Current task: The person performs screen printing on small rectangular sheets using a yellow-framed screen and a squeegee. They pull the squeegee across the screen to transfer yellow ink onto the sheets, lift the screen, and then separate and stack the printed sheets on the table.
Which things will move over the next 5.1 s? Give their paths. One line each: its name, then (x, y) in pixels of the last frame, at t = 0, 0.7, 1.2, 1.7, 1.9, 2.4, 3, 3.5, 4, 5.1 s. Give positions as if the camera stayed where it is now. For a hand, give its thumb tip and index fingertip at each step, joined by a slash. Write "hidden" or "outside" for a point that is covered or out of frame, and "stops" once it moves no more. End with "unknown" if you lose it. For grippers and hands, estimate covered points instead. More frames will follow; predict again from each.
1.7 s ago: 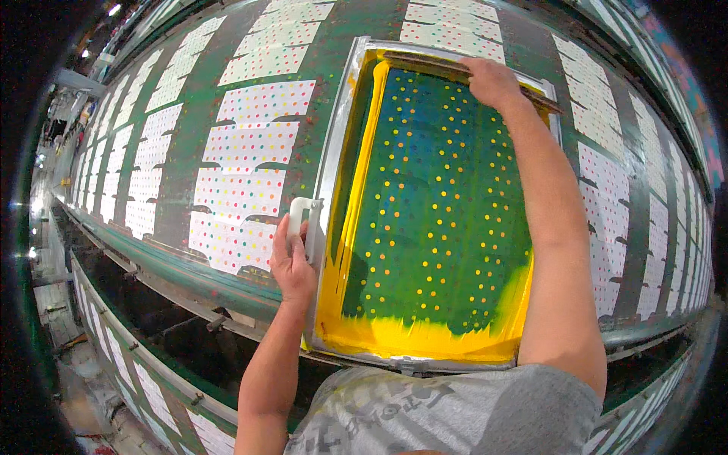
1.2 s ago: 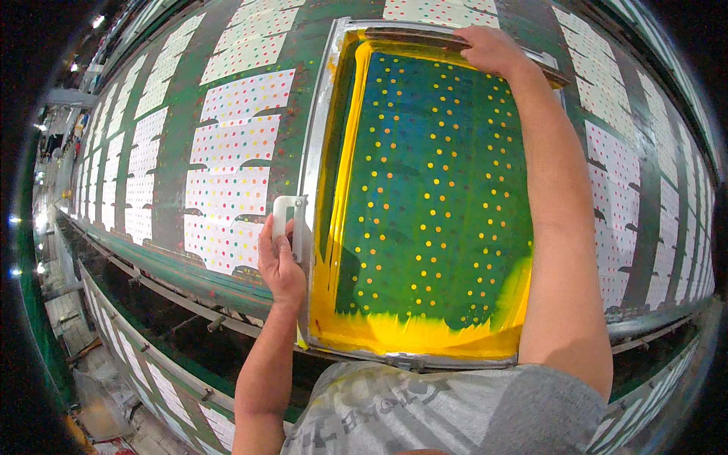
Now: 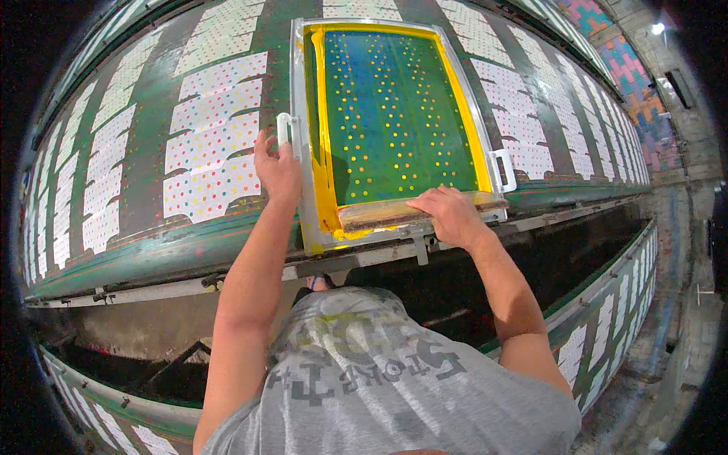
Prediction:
wooden squeegee: (423, 210) (407, 226) (391, 238) hidden hidden hidden hidden hidden hidden hidden
left hand: (284, 144)/(262, 130) (387, 259)/(399, 238) (354, 267)/(357, 247) (203, 321)/(184, 288) (138, 338)/(110, 319) (148, 417)/(134, 425) (161, 412)/(151, 421) (157, 428)/(151, 438) (118, 432)/(115, 435) (90, 417)/(88, 420)
right hand: (434, 215)/(412, 204) (442, 223)/(421, 206) (397, 180)/(376, 169) (236, 203)/(220, 202) (184, 232)/(172, 233) (115, 266)/(109, 277) (72, 273)/(66, 284) (45, 302)/(42, 313) unknown

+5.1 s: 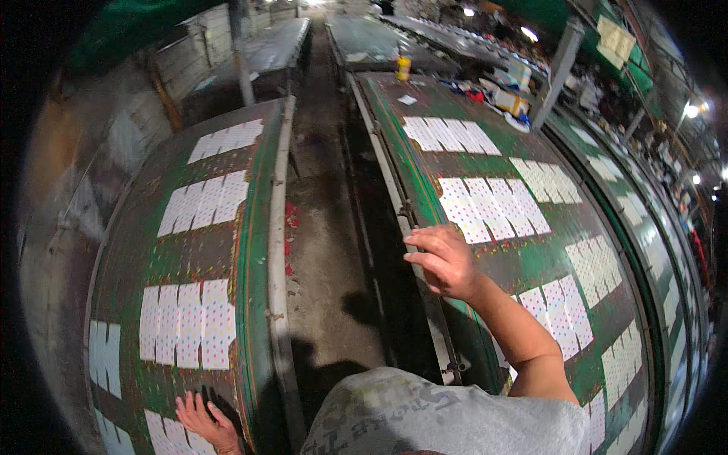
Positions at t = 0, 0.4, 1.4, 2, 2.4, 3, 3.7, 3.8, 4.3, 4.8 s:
white polka-dot fabric piece: (482, 138) (482, 138) (482, 138) (482, 138) (482, 138) (482, 138) (480, 138) (480, 139) (477, 131) (412, 106)
left hand: (205, 404)/(194, 395) (190, 297)/(185, 284) (316, 120)/(317, 111) (395, 112)/(402, 106) (409, 121)/(416, 113) (409, 118)/(414, 111) (408, 119)/(414, 112) (408, 119)/(414, 111) (408, 121)/(415, 113) (407, 116)/(416, 106)
right hand: (423, 270)/(412, 256) (391, 230)/(385, 221) (416, 139)/(417, 132) (455, 143)/(456, 138) (483, 156)/(484, 158) (505, 167)/(507, 170) (504, 166)/(506, 169) (506, 166)/(507, 170) (493, 149)/(497, 153) (415, 114)/(417, 111)

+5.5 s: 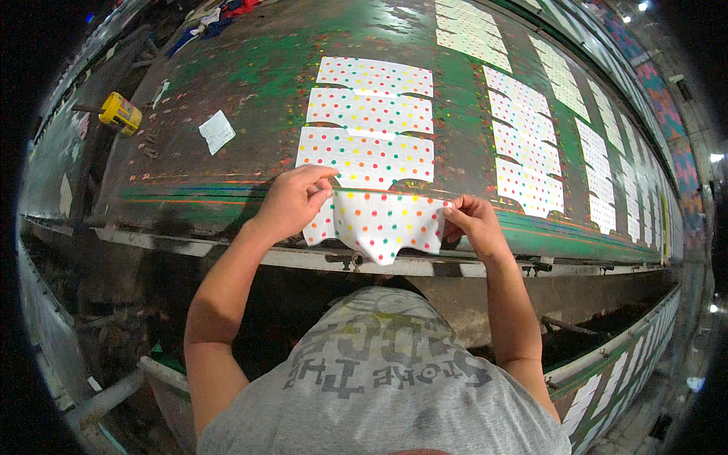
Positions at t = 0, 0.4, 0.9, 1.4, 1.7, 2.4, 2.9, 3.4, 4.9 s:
white polka-dot fabric piece: (518, 90) (518, 90) (518, 90) (518, 90) (506, 92) (505, 90) (523, 176) (557, 250) (558, 232)
left hand: (324, 193)/(333, 170) (306, 171)/(311, 147) (430, 173)/(442, 159) (467, 163)/(471, 136) (461, 164)/(461, 136) (466, 167)/(463, 138) (466, 162)/(484, 132) (514, 230)/(519, 210) (590, 206)/(603, 194)
right hand: (445, 206)/(447, 214) (494, 206)/(494, 202) (553, 173)/(554, 167) (561, 129)/(558, 126) (546, 103)/(545, 104) (526, 91)/(525, 89) (557, 191)/(557, 186) (594, 250)/(594, 252) (613, 247)/(621, 240)

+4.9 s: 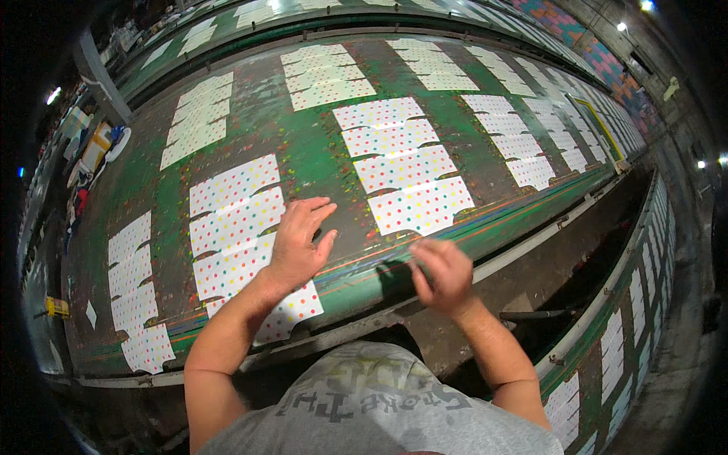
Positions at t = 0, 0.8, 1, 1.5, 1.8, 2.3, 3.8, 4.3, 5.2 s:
white polka-dot fabric piece: (379, 113) (379, 113) (371, 124) (367, 118) (368, 144) (455, 245) (521, 225) (497, 237) (460, 244)
left hand: (329, 234)/(331, 207) (337, 206)/(318, 188) (338, 208)/(318, 189) (342, 206)/(319, 186) (345, 199)/(323, 173) (399, 255)/(403, 240) (505, 246)/(497, 209) (449, 252)/(442, 230) (396, 249)/(382, 231)
right hand: (414, 264)/(414, 249) (424, 108)/(425, 110) (413, 103)/(412, 102) (400, 108)/(402, 111) (405, 169)/(405, 168) (506, 240)/(510, 238) (539, 208)/(541, 208) (543, 220)/(545, 219) (510, 204)/(509, 200)

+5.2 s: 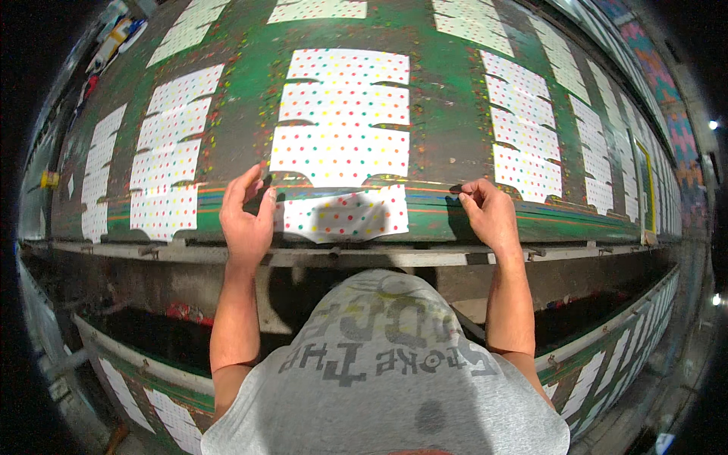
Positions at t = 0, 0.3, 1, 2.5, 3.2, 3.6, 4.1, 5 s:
white polka-dot fabric piece: (515, 74) (515, 74) (515, 74) (531, 168) (537, 225) (543, 214) stops
left hand: (268, 191)/(257, 167) (349, 171)/(354, 144) (453, 161)/(447, 134) (483, 158)/(497, 131) (487, 210)/(488, 190) (476, 211)/(471, 194) (540, 186)/(544, 173) (565, 177)/(568, 161)
right hand: (462, 195)/(467, 190) (514, 187)/(518, 182) (560, 109)/(556, 108) (556, 192)/(559, 187) (568, 222)/(566, 223) (569, 213)/(568, 207) (587, 220)/(590, 219) (620, 176)/(620, 175)

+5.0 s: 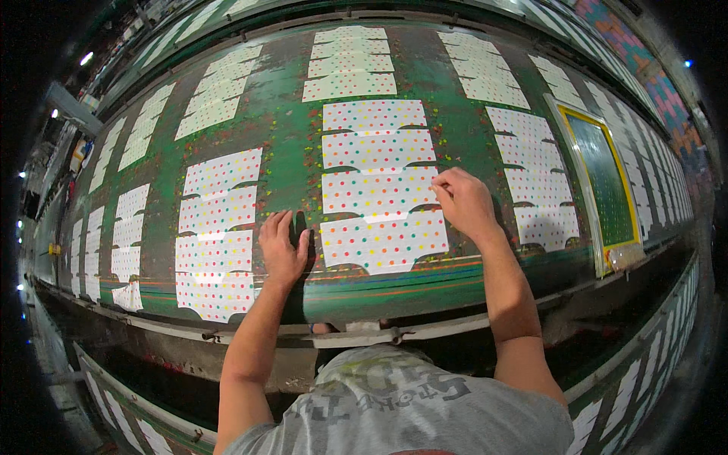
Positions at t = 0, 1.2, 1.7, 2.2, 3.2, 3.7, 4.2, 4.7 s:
white polka-dot fabric piece: (374, 115) (363, 118) (315, 233) (395, 306) (411, 290) stops
left hand: (303, 233)/(290, 211) (305, 238)/(284, 216) (296, 227)/(283, 202) (331, 295)/(329, 281) (322, 283)/(314, 269) (458, 243)/(465, 229) (481, 220)/(480, 198) (481, 222)/(470, 201)
right hand: (436, 187)/(438, 184) (407, 114)/(408, 113) (356, 260)/(359, 254) (476, 308)/(480, 306) (508, 264)/(512, 260) (543, 260)/(548, 256) (564, 168)/(561, 168) (540, 120)/(537, 118)

